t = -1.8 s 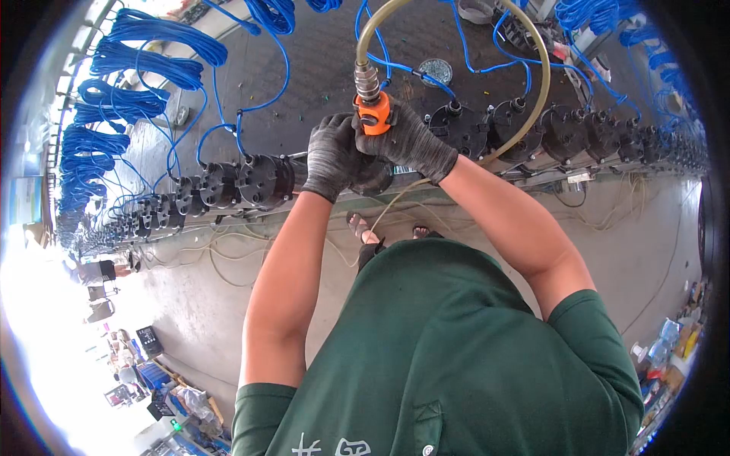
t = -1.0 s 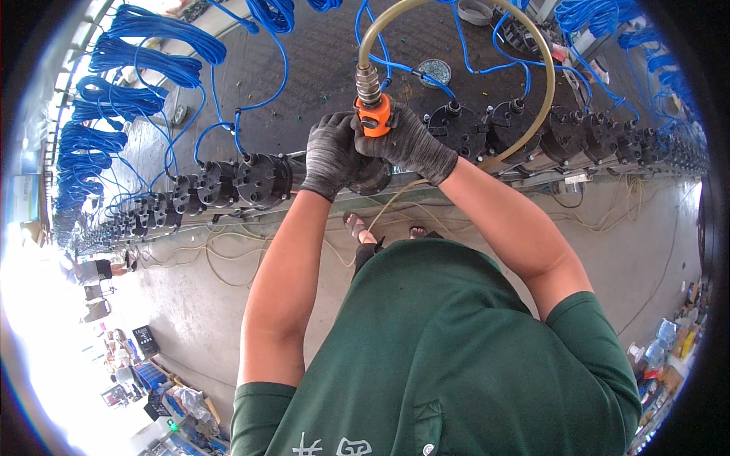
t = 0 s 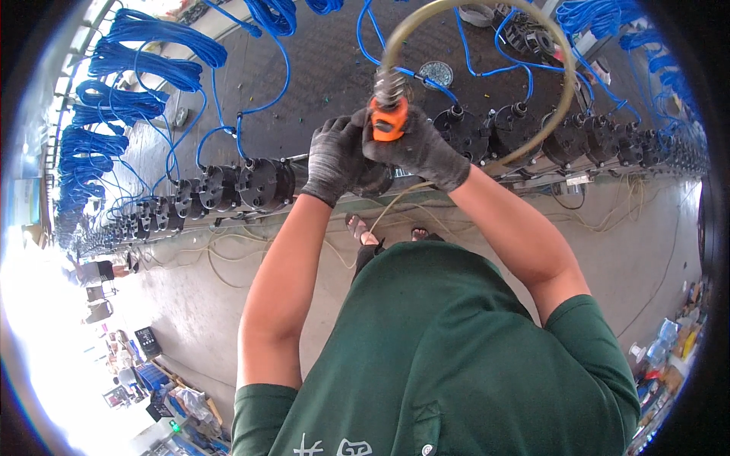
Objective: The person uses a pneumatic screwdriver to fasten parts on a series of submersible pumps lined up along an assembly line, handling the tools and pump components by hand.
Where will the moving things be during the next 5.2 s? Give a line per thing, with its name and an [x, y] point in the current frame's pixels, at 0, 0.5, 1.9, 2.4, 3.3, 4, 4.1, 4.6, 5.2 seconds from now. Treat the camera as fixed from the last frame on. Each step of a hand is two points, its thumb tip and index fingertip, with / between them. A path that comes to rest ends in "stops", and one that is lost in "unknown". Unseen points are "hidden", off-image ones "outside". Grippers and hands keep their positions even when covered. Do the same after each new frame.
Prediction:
orange pneumatic screwdriver: [388, 119] [487, 104] [485, 102] [456, 118] [334, 142] [315, 166] [327, 155] [334, 160] [344, 157]
black and steel submersible pump: [365, 169] [357, 149] [349, 153] [359, 168] [327, 180] [300, 195] [317, 190] [333, 186] [341, 186]
left hand: [370, 147]/[363, 124] [360, 100]/[354, 97] [331, 125]/[335, 111] [351, 138]/[336, 140] [303, 136]/[317, 129] [270, 153]/[284, 133] [310, 148]/[304, 123] [357, 165]/[329, 129] [363, 166]/[337, 127]
right hand: [364, 155]/[361, 128] [471, 115]/[450, 94] [473, 110]/[453, 95] [422, 139]/[414, 114] [331, 168]/[321, 148] [311, 170]/[296, 157] [315, 165]/[299, 147] [333, 139]/[307, 137] [335, 180]/[319, 141]

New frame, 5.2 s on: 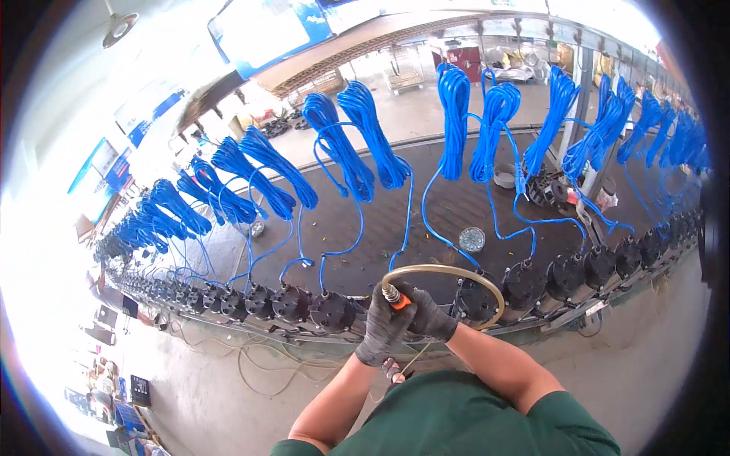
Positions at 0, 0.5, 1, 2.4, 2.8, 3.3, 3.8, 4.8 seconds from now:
orange pneumatic screwdriver: [399, 301] [400, 303] [400, 301] [421, 285] [409, 288] [419, 270] stops
black and steel submersible pump: [395, 320] [394, 322] [396, 323] [407, 311] [399, 312] [397, 310] [398, 316] [407, 311]
left hand: [412, 309]/[398, 280] [413, 318]/[399, 287] [418, 301]/[400, 280] [403, 277]/[398, 273] [389, 282]/[379, 265] [428, 281]/[417, 255] [428, 288]/[415, 257] [406, 284]/[389, 252]
right hand: [390, 316]/[384, 288] [390, 320]/[384, 291] [395, 301]/[386, 287] [404, 302]/[404, 283] [394, 302]/[392, 287] [398, 297]/[400, 266] [402, 294]/[400, 270] [401, 299]/[400, 281]

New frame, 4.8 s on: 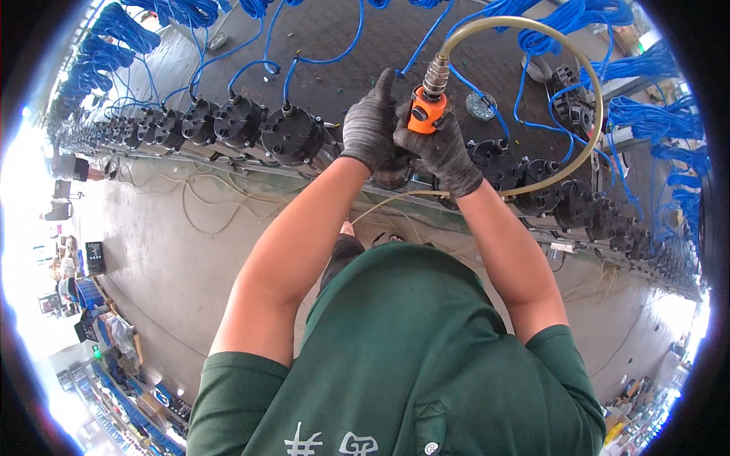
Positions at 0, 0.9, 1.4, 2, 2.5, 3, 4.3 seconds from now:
orange pneumatic screwdriver: [425, 112] [417, 114] [441, 109] [460, 66] [401, 63] [412, 38] [467, 53]
black and steel submersible pump: [390, 157] [391, 157] [391, 154] [381, 142] [372, 136] [372, 124] [373, 123]
left hand: [398, 122]/[387, 76] [406, 125]/[380, 74] [392, 115]/[379, 107] [392, 107]/[388, 105] [381, 85]/[386, 82] [393, 77]/[393, 81] [392, 71]/[393, 72]
right hand: [397, 139]/[401, 114] [390, 141]/[391, 119] [405, 130]/[411, 102] [423, 76]/[431, 72] [376, 89]/[383, 64] [395, 39]/[402, 22] [447, 45]/[459, 29]

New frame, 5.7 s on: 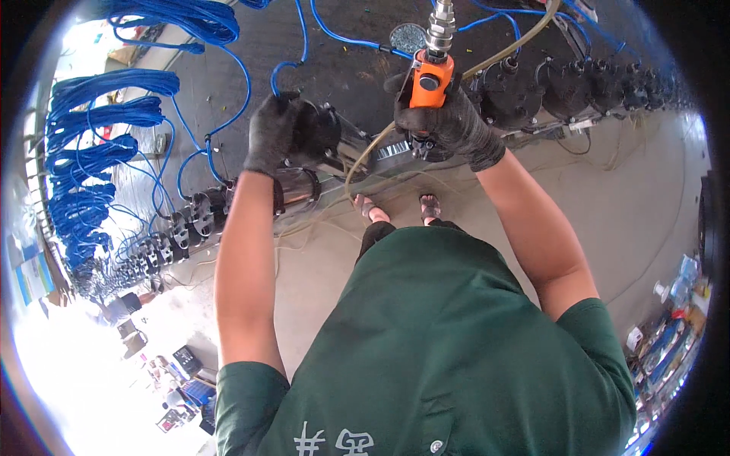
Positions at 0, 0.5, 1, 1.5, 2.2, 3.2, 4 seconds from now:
orange pneumatic screwdriver: [430, 82] [431, 82] [299, 129] [269, 101] [267, 112] [316, 171] [510, 142]
black and steel submersible pump: [325, 139] [326, 153] [321, 155] [332, 147] [336, 149] [325, 155] [318, 168]
left hand: [298, 103]/[295, 98] [305, 129]/[300, 126] [323, 165]/[315, 147] [342, 154]/[332, 134] [344, 153]/[333, 136] [327, 160]/[323, 138] [345, 159]/[322, 127]
right hand: [399, 125]/[396, 87] [408, 115]/[399, 83] [277, 150]/[265, 101] [258, 136]/[262, 105] [262, 144]/[258, 120] [302, 198]/[297, 169] [475, 151]/[480, 109]

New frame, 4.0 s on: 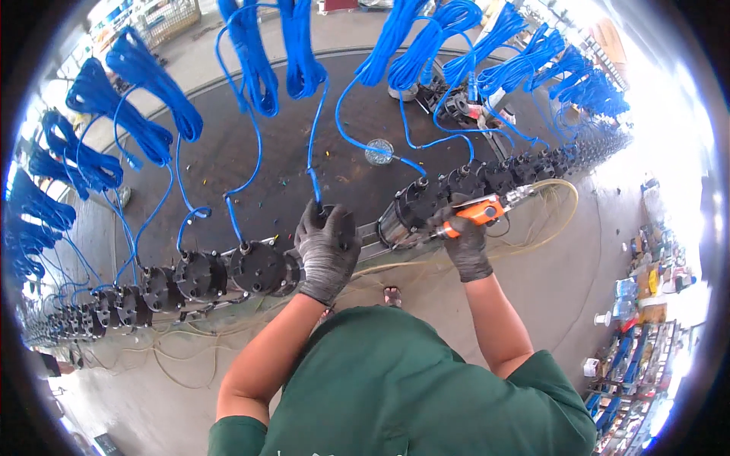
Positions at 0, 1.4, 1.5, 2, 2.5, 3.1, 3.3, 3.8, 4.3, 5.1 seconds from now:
orange pneumatic screwdriver: [476, 214] [489, 173] [490, 173] [490, 173] [489, 174] [504, 173] [509, 178] [467, 189] [442, 200] [459, 197]
black and steel submersible pump: [331, 242] [314, 247] stops
black and steel submersible pump: [412, 212] [412, 211] [409, 212] [400, 219] [393, 230] [374, 222] [359, 229] [371, 228] [374, 227] [392, 219]
left hand: [350, 237]/[339, 207] [431, 207]/[416, 176] [429, 207]/[413, 177] [423, 214]/[417, 194] [421, 225]/[405, 202] [426, 257]/[430, 249] [396, 254]/[393, 250] [396, 256]/[396, 251] [398, 257]/[397, 252] [368, 235]/[360, 219]
right hand: [456, 222]/[455, 197] [485, 182]/[468, 169] [485, 182]/[469, 169] [485, 181]/[469, 169] [484, 183]/[470, 169] [494, 185]/[480, 167] [489, 195]/[481, 175] [446, 210]/[436, 182] [422, 223]/[413, 199] [433, 217]/[433, 207]

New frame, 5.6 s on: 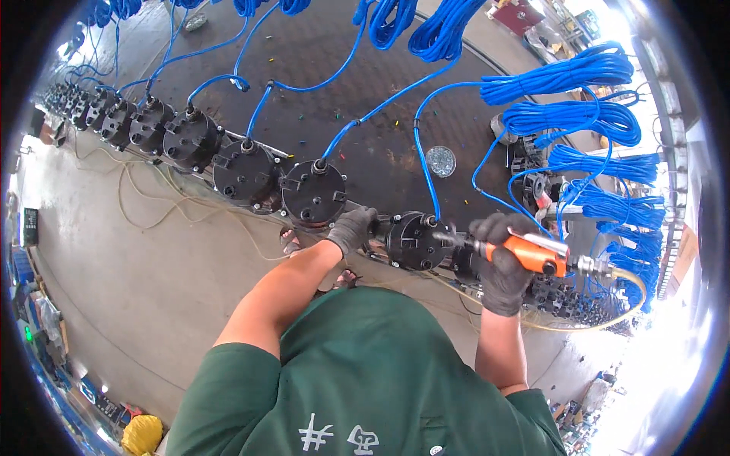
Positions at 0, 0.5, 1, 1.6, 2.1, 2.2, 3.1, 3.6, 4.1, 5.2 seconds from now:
orange pneumatic screwdriver: [529, 254] [450, 202] [443, 193] [457, 166] [461, 173] [458, 173] [446, 243] [432, 232] [432, 222] [542, 246]
black and steel submersible pump: [412, 239] [407, 238] [407, 235] [416, 227] [409, 221] [406, 219] [392, 226] [388, 227] [394, 236] [422, 234]
left hand: [367, 226]/[371, 219] [369, 225]/[372, 216] [376, 226]/[374, 210] [422, 231]/[416, 186] [377, 217]/[371, 200] [369, 230]/[363, 217] [360, 237]/[363, 230] [366, 237]/[363, 226] [414, 258]/[395, 210] [436, 255]/[440, 211]
right hand: [493, 252]/[498, 238] [412, 204]/[421, 175] [408, 205]/[418, 186] [425, 181]/[433, 155] [442, 179]/[441, 162] [428, 184]/[436, 163] [408, 252]/[418, 220] [399, 249]/[407, 221] [397, 242]/[406, 219] [501, 249]/[516, 213]

